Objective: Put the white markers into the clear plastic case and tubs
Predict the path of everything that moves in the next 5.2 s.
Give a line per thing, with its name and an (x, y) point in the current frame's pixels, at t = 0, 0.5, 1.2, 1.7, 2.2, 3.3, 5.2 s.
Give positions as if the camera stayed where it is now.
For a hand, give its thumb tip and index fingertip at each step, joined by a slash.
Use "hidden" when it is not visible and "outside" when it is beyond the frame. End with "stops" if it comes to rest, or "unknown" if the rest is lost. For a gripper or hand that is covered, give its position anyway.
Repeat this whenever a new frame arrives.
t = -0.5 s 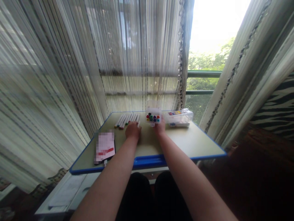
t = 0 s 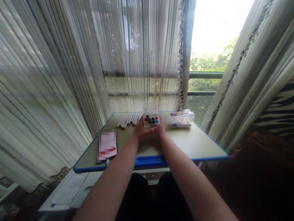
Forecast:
left hand: (154, 128)/(150, 118) (151, 129)/(148, 116) (151, 126)/(147, 118) (149, 126)/(147, 118) (151, 128)/(150, 119) (151, 122)/(147, 116) (148, 121)/(149, 118)

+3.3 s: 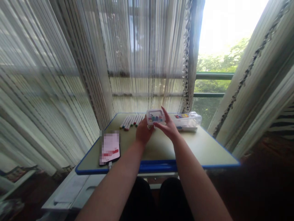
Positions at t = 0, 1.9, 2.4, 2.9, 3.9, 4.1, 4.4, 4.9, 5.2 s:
clear plastic tub full of markers: (156, 118) (156, 122) (155, 123) (157, 123) (160, 121) (159, 117) (159, 115) (163, 110) (164, 107)
clear plastic tub with hinged lid: (187, 119) (187, 119) (187, 119) (187, 119) (187, 119) (187, 119) (187, 119) (185, 118) (190, 110)
left hand: (155, 124)/(151, 117) (153, 123)/(154, 119) (151, 123)/(151, 121) (154, 124)/(152, 122) (158, 126)/(153, 116) (159, 125)/(154, 114) (160, 125)/(156, 115) (163, 122)/(162, 117) (163, 118)/(162, 113)
right hand: (157, 122)/(162, 108) (157, 122)/(162, 109) (155, 122)/(160, 111) (159, 117)/(163, 110) (161, 113)/(163, 109) (163, 113)/(163, 108) (198, 104)/(197, 103) (193, 112)/(196, 112) (205, 110)/(205, 110)

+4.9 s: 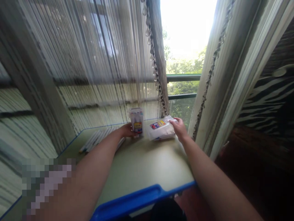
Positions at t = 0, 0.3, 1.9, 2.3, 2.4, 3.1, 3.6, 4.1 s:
clear plastic tub full of markers: (136, 122) (139, 117) (158, 110) (161, 113) stops
clear plastic tub with hinged lid: (162, 128) (166, 117) (176, 118) (173, 122) (172, 125) (135, 133) (129, 136) (128, 137)
left hand: (138, 136)/(138, 128) (140, 130)/(140, 123) (160, 121)/(158, 117) (153, 112)/(150, 112) (154, 111)/(154, 121) (131, 142)/(132, 127) (123, 143)/(131, 133) (121, 145)/(127, 132)
right hand: (170, 119)/(173, 118) (181, 115)/(181, 115) (184, 121)/(180, 119) unknown

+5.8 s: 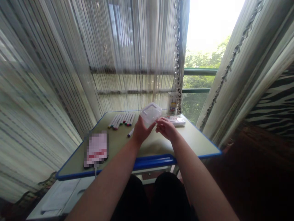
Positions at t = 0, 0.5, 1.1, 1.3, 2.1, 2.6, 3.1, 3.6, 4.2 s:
clear plastic tub with hinged lid: (151, 115) (154, 122) (159, 118) (161, 118) (162, 121) (159, 122) stops
white marker with purple cap: (131, 132) (131, 132) (131, 132) (131, 132) (131, 132) (131, 132) (131, 132) (137, 125) (144, 121)
left hand: (155, 123)/(145, 114) (156, 125)/(150, 117) (158, 127)/(153, 114) (155, 126)/(152, 114) (152, 127)/(157, 118) (151, 126)/(154, 114) (152, 127)/(154, 115) (138, 127)/(138, 126) (146, 120)/(146, 116)

